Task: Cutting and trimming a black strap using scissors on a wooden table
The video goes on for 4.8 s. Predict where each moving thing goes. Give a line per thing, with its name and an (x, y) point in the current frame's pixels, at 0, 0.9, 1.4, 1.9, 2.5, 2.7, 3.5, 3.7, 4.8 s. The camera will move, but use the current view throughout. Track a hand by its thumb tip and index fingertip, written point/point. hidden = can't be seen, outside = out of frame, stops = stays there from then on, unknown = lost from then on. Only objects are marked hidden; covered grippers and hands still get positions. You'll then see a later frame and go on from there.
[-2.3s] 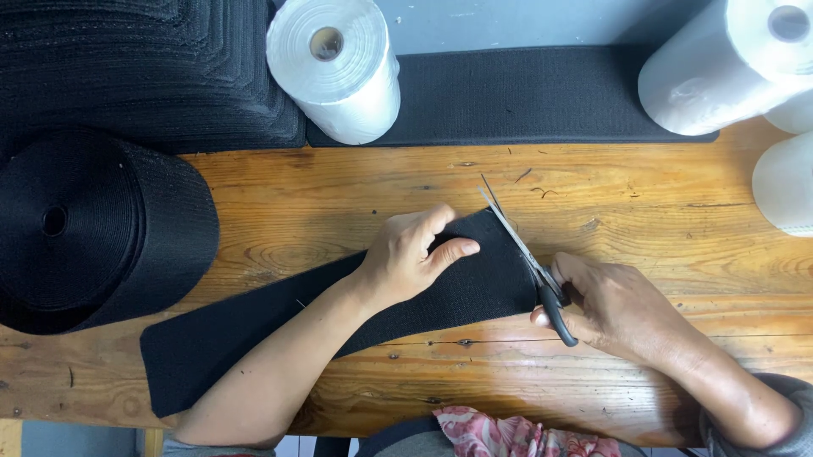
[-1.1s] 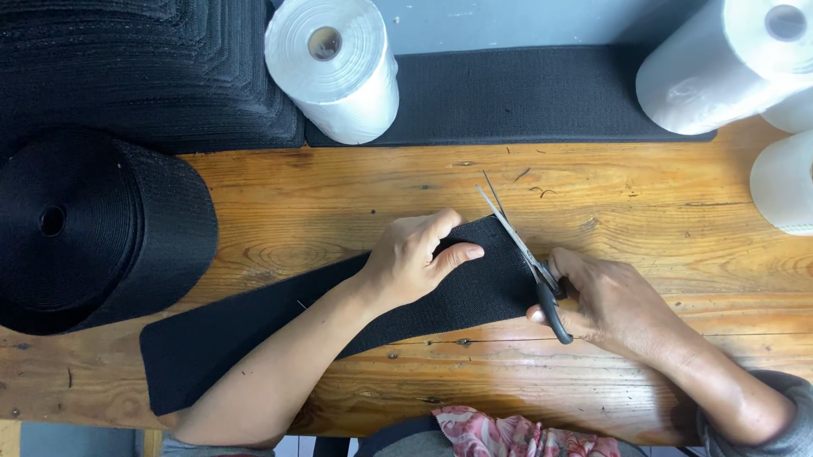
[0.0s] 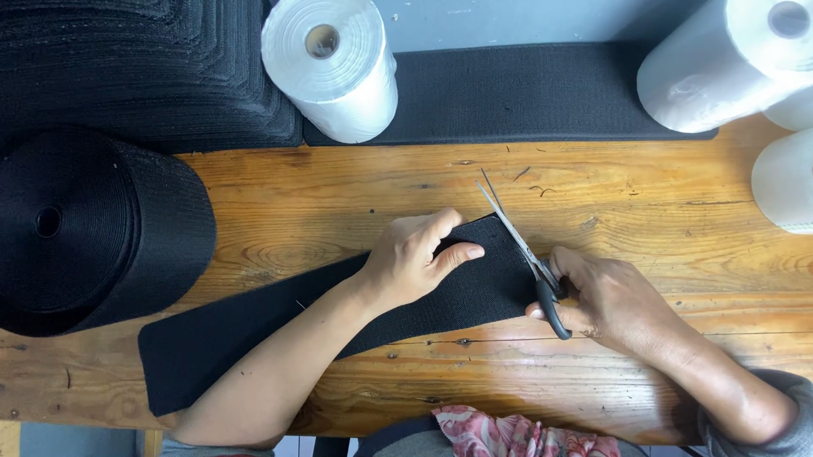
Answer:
black-handled scissors: (531, 258) (535, 251) (608, 206) (576, 209) (556, 199) (541, 209) (581, 191) (587, 192) (576, 196)
left hand: (477, 249)/(453, 235) (485, 263)/(462, 245) (474, 230)/(452, 218) (470, 226)/(449, 204) (473, 229)/(456, 202) (474, 227)/(456, 201) (472, 214)/(457, 222) (472, 215)/(457, 222) (458, 202)/(439, 209)
right hand: (530, 314)/(561, 296) (530, 306)/(558, 296) (538, 248)/(553, 230) (533, 252)/(530, 248) (519, 241)/(533, 220) (515, 246)/(530, 227) (533, 233)/(545, 222) (541, 229)/(551, 218) (533, 243)/(530, 225)

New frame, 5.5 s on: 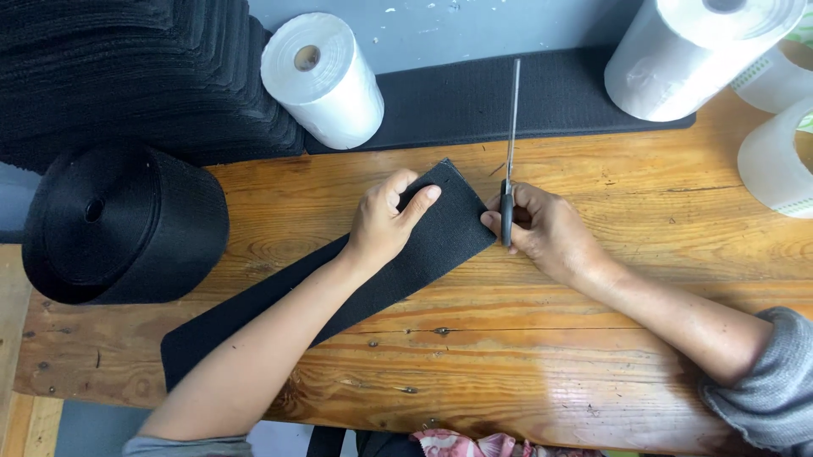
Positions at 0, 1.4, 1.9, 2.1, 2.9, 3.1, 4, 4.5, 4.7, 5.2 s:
long black strap piece: (343, 282) (344, 275) (341, 270) (338, 271) (314, 280) (314, 281) (314, 287) stops
black-handled scissors: (509, 175) (526, 156) (524, 147) (520, 162) (499, 162) (487, 173) (485, 193) (481, 196) stops
left hand: (435, 187)/(420, 190) (429, 179)/(417, 180) (422, 172)/(412, 170) (419, 176)/(408, 172) (392, 197)/(380, 205) (392, 200)/(379, 207) (397, 200)/(382, 200) (401, 197)/(386, 204) stops
right hand: (485, 220)/(490, 218) (486, 198)/(490, 196) (490, 188)/(491, 192) (475, 200)/(480, 199) (451, 199)/(453, 203) (455, 211)/(459, 211) (461, 231)/(463, 225) stops

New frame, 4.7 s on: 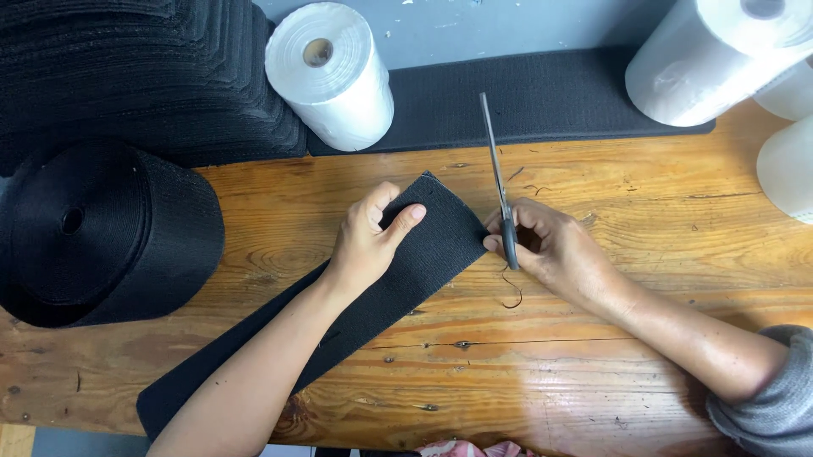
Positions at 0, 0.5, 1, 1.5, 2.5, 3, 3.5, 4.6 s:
left hand: (419, 206)/(401, 213) (420, 207)/(404, 215) (424, 203)/(409, 213) (427, 210)/(410, 216) (421, 200)/(408, 216) (431, 213)/(419, 205) (421, 219)/(403, 218) (421, 220)/(400, 221)

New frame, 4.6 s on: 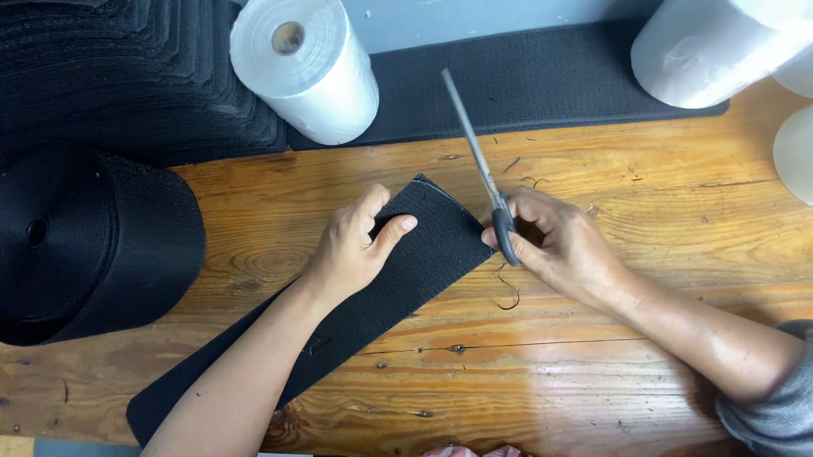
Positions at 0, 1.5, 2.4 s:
long black strap piece: (324, 311) (298, 300) (301, 301)
black-handled scissors: (495, 197) (515, 257) (504, 253)
left hand: (410, 220)/(387, 222) (369, 199)/(347, 211) (372, 202)/(350, 211)
right hand: (485, 230)/(493, 234) (522, 318)/(559, 299) (513, 312)/(551, 295)

